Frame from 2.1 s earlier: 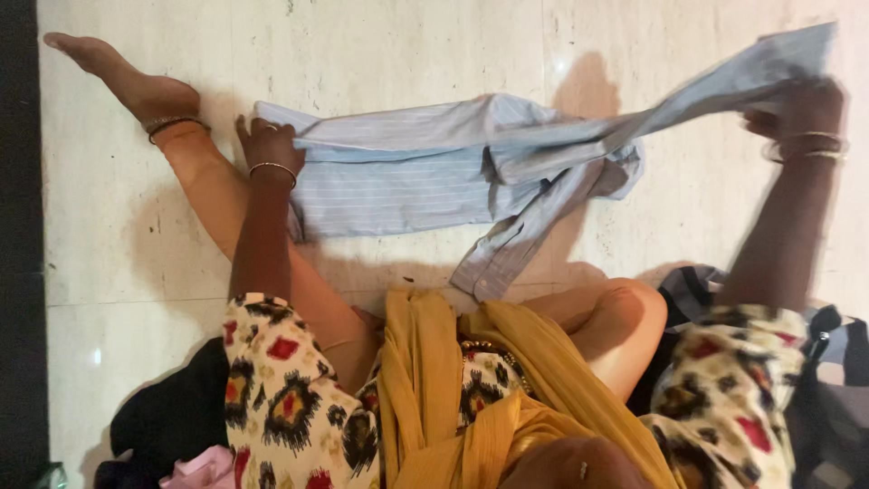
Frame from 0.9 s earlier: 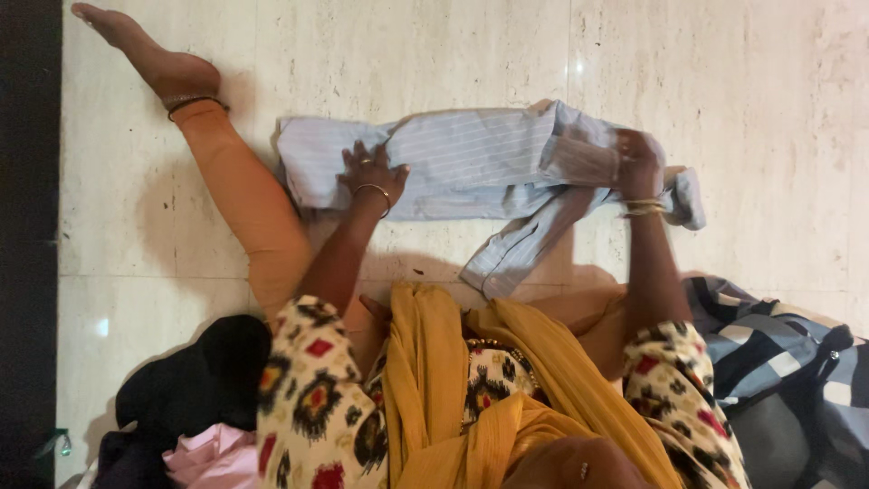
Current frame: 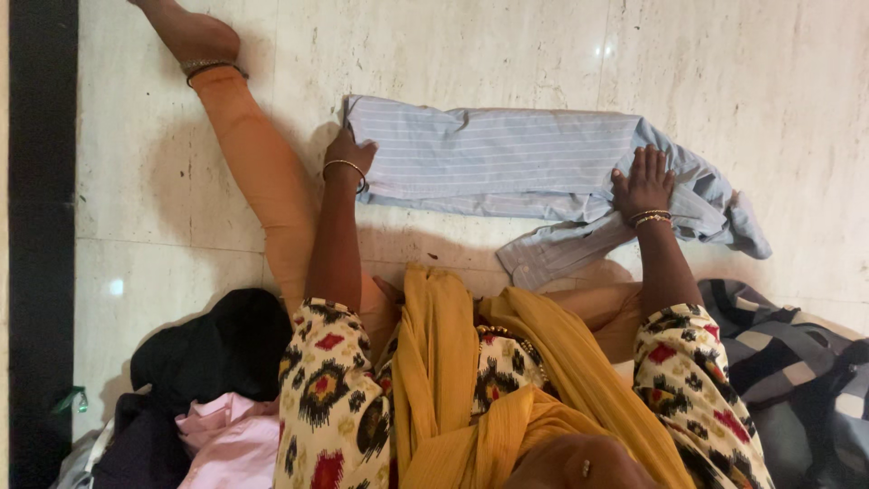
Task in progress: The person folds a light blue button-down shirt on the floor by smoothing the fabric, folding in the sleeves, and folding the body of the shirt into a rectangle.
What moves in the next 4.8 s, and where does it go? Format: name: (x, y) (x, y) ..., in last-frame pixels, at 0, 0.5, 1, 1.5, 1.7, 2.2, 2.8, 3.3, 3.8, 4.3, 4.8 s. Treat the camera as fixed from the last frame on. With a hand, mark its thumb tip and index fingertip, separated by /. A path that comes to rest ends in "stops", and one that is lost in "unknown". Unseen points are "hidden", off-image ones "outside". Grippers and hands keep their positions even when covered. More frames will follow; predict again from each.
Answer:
light blue striped button-down shirt: (540, 168) (541, 165) (545, 161) (551, 153) (552, 154) (556, 157) (556, 150) (547, 147) (543, 151) (539, 165) (542, 189)
left hand: (375, 144)/(352, 138) (387, 158)/(378, 111) (370, 121)/(360, 88) (379, 108)/(356, 75) (377, 149)/(366, 124) (402, 105)/(405, 96) (388, 92)/(393, 77) (386, 94)/(395, 79) (357, 112)/(354, 97) (388, 141)/(373, 120) (371, 196)/(340, 158)
right hand: (616, 172)/(642, 147) (612, 169)/(641, 144) (609, 172)/(637, 145) (617, 167)/(640, 139) (557, 166)/(564, 143) (450, 191)/(448, 160) (445, 127)/(446, 105) (405, 130)/(409, 121) (413, 183)/(416, 172) (466, 194)/(474, 157) (440, 249)/(437, 235)

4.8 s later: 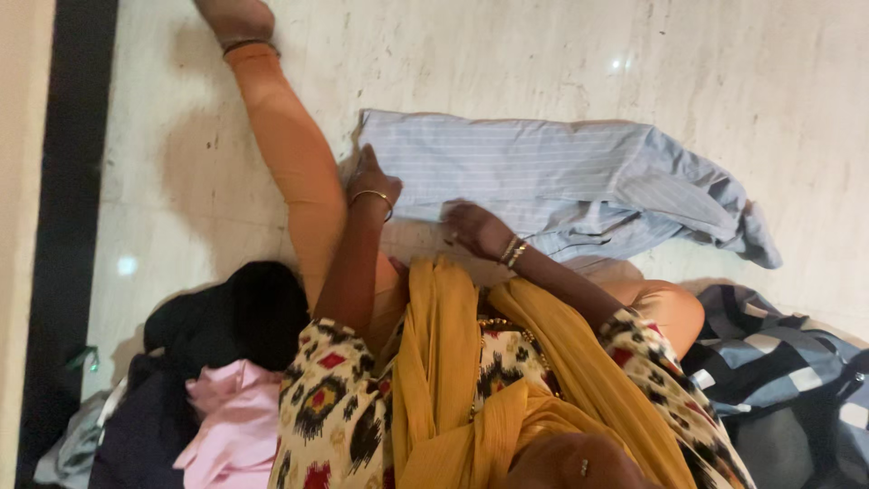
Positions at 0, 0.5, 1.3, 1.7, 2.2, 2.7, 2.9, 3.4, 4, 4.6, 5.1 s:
left hand: (389, 178)/(361, 139) (397, 189)/(375, 172) (431, 125)/(429, 92) (403, 120)/(406, 87) (396, 105)/(399, 79) (392, 103)/(391, 78) (387, 110)/(384, 86) (446, 108)/(453, 89) (458, 135)/(422, 102) (435, 125)/(387, 96) (532, 177)/(522, 133)
right hand: (453, 233)/(451, 220) (426, 226)/(424, 198) (444, 200)/(436, 172) (438, 202)/(430, 174) (430, 203)/(425, 173) (427, 204)/(422, 175) (426, 205)/(421, 175) (457, 136)/(458, 113) (560, 147)/(596, 124) (559, 151)/(591, 125) (742, 228)/(766, 222)

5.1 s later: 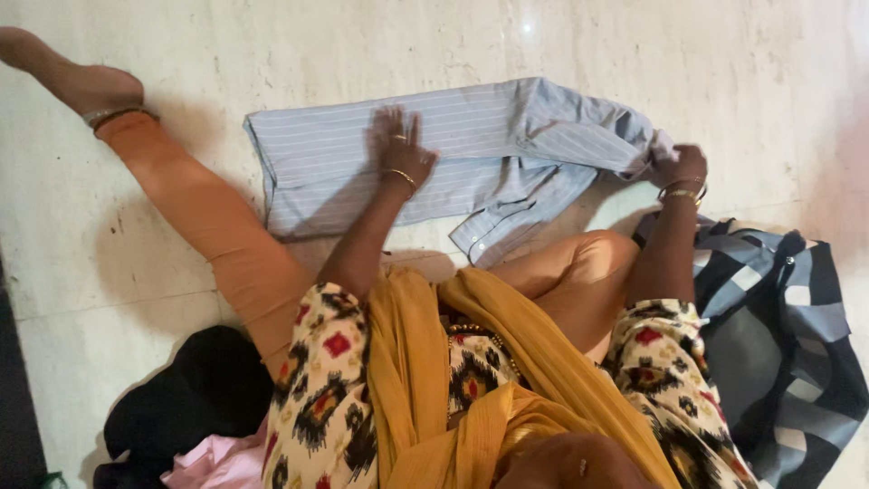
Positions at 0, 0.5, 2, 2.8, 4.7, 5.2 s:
light blue striped button-down shirt: (464, 155) (466, 149) (439, 133) (434, 147) (462, 147) (467, 78)
left hand: (439, 154)/(416, 113) (496, 186)/(491, 140) (267, 104)/(264, 81) (237, 125)/(228, 123) unknown
right hand: (653, 147)/(673, 135) (697, 140)/(706, 138) (540, 108)/(543, 97) (587, 85)/(596, 86) (560, 119)/(554, 116) (443, 166)/(441, 141)

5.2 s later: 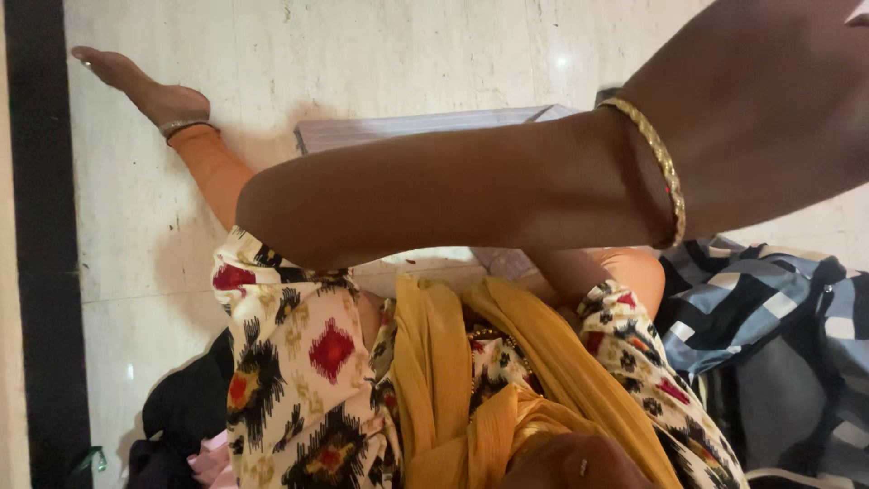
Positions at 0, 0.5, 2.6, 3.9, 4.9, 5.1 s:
light blue striped button-down shirt: (482, 120) (481, 181) (471, 178) (475, 182) (493, 194) (496, 190)
left hand: outside/(864, 67) (271, 36)/(265, 30) (301, 181)/(299, 155) (294, 166)/(290, 153) (446, 183)/(424, 151) (430, 172)/(418, 149)
right hand: (456, 197)/(454, 172) (483, 211)/(486, 190) (473, 218)/(469, 198) (483, 205)/(516, 197) (518, 169)/(556, 153) (519, 168)/(558, 152)

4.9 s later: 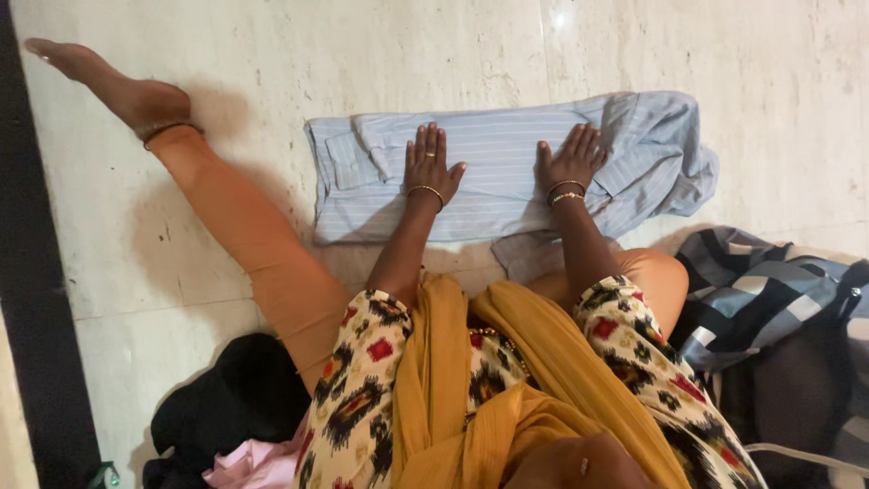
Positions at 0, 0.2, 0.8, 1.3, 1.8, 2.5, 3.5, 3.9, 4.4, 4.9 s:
light blue striped button-down shirt: (513, 171) (517, 167) (511, 166) (519, 171) (510, 173) (508, 167) (512, 166) (512, 164) (510, 167) (498, 152)
left hand: (463, 161)/(439, 127) (446, 150)/(433, 125) (322, 151)/(310, 153) (427, 156)/(426, 138) (444, 191)/(409, 157) (411, 183)/(377, 155) (357, 176)/(310, 164) (429, 154)/(422, 119) (443, 157)/(407, 125) (432, 138)/(397, 108)
right hand: (541, 144)/(583, 125) (543, 142)/(586, 123) (537, 141)/(581, 121) (487, 137)/(515, 108) (551, 142)/(595, 123) (531, 183)/(528, 150) (548, 182)/(552, 156) (447, 155)/(455, 122) (497, 148)/(535, 122) (486, 130)/(524, 104)

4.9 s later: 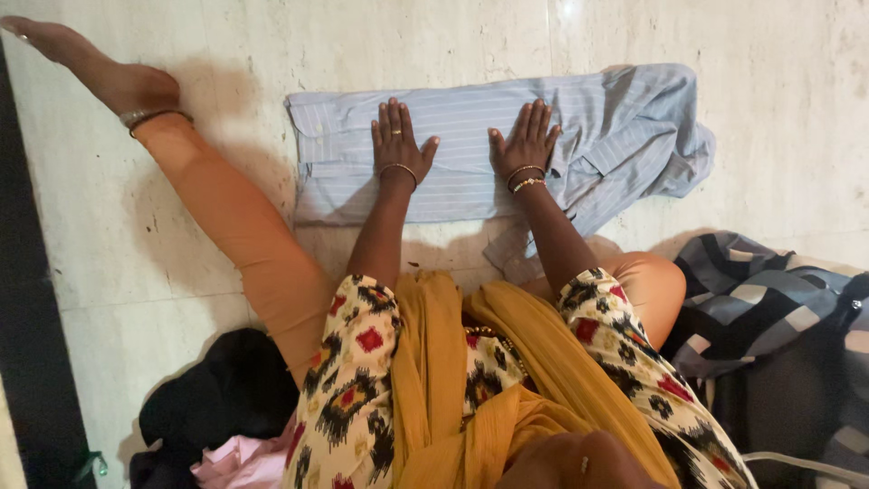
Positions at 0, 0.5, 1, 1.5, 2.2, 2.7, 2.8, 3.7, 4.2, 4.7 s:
light blue striped button-down shirt: (502, 152) (497, 143) (504, 139) (501, 141) (506, 135) (509, 129) (507, 132) (498, 142) (496, 141) (493, 129)
left hand: (436, 137)/(400, 104) (443, 194)/(433, 163) (450, 202)/(440, 161) (396, 188)/(356, 165) (473, 191)/(468, 160) (476, 195)/(464, 158) (475, 198)/(463, 161) (340, 161)/(354, 140) (335, 154)/(345, 146) (310, 85)/(317, 78)
right hand: (491, 129)/(532, 105) (544, 132)/(553, 112) (436, 200)/(447, 163) (475, 186)/(501, 156) (478, 189)/(472, 159) (468, 168)/(463, 136) (468, 172)/(462, 140) (558, 141)/(552, 132) (555, 157)/(543, 135) (585, 82)/(572, 60)

